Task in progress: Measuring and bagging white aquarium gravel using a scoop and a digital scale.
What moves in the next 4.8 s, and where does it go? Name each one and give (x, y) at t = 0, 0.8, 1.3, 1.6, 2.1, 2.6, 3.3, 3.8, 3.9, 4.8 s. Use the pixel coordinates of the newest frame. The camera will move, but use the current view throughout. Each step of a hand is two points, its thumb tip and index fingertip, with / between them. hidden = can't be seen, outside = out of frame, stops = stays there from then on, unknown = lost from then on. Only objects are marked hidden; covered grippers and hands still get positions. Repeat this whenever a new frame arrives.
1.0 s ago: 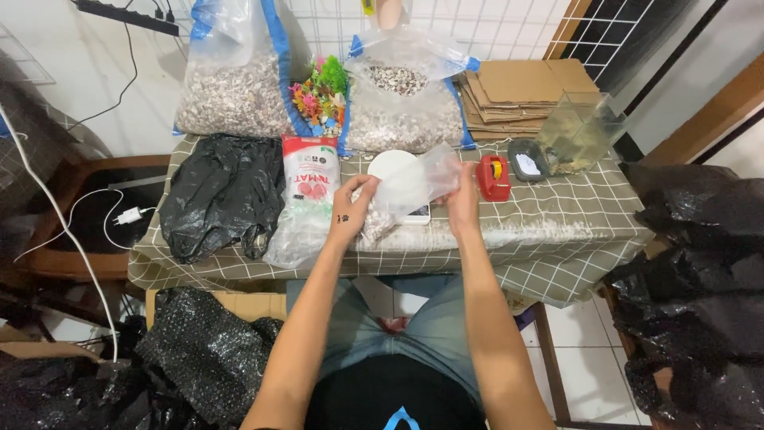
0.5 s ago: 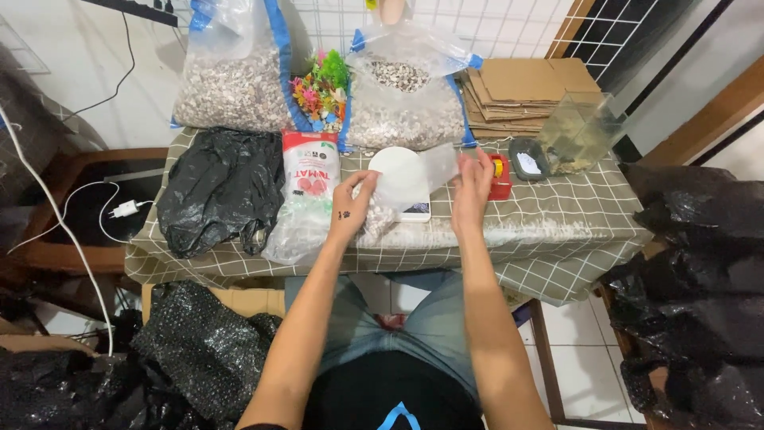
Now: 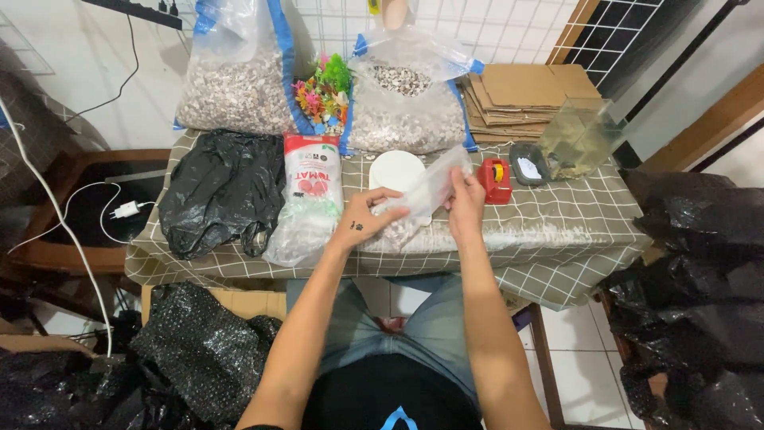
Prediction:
small clear plastic bag with white gravel: (418, 199) (405, 198) (386, 168) (394, 164) (398, 174) (387, 177) (387, 184) stops
left hand: (408, 208)/(405, 192) (384, 184)/(389, 186) (366, 180)/(373, 181) (373, 180)/(375, 180) (356, 156)/(352, 112) (338, 139)/(341, 146) (354, 149)/(357, 155) (352, 142)/(355, 143) (350, 138)/(350, 144) (365, 125)/(369, 128)
right hand: (455, 167)/(451, 171) (459, 167)/(468, 161) (397, 194)/(411, 164) (403, 189)/(406, 181) (407, 190)/(416, 182) (407, 188)/(416, 180) (404, 191)/(413, 179) (403, 194)/(412, 179) (401, 195)/(409, 180) (407, 191)/(404, 183)

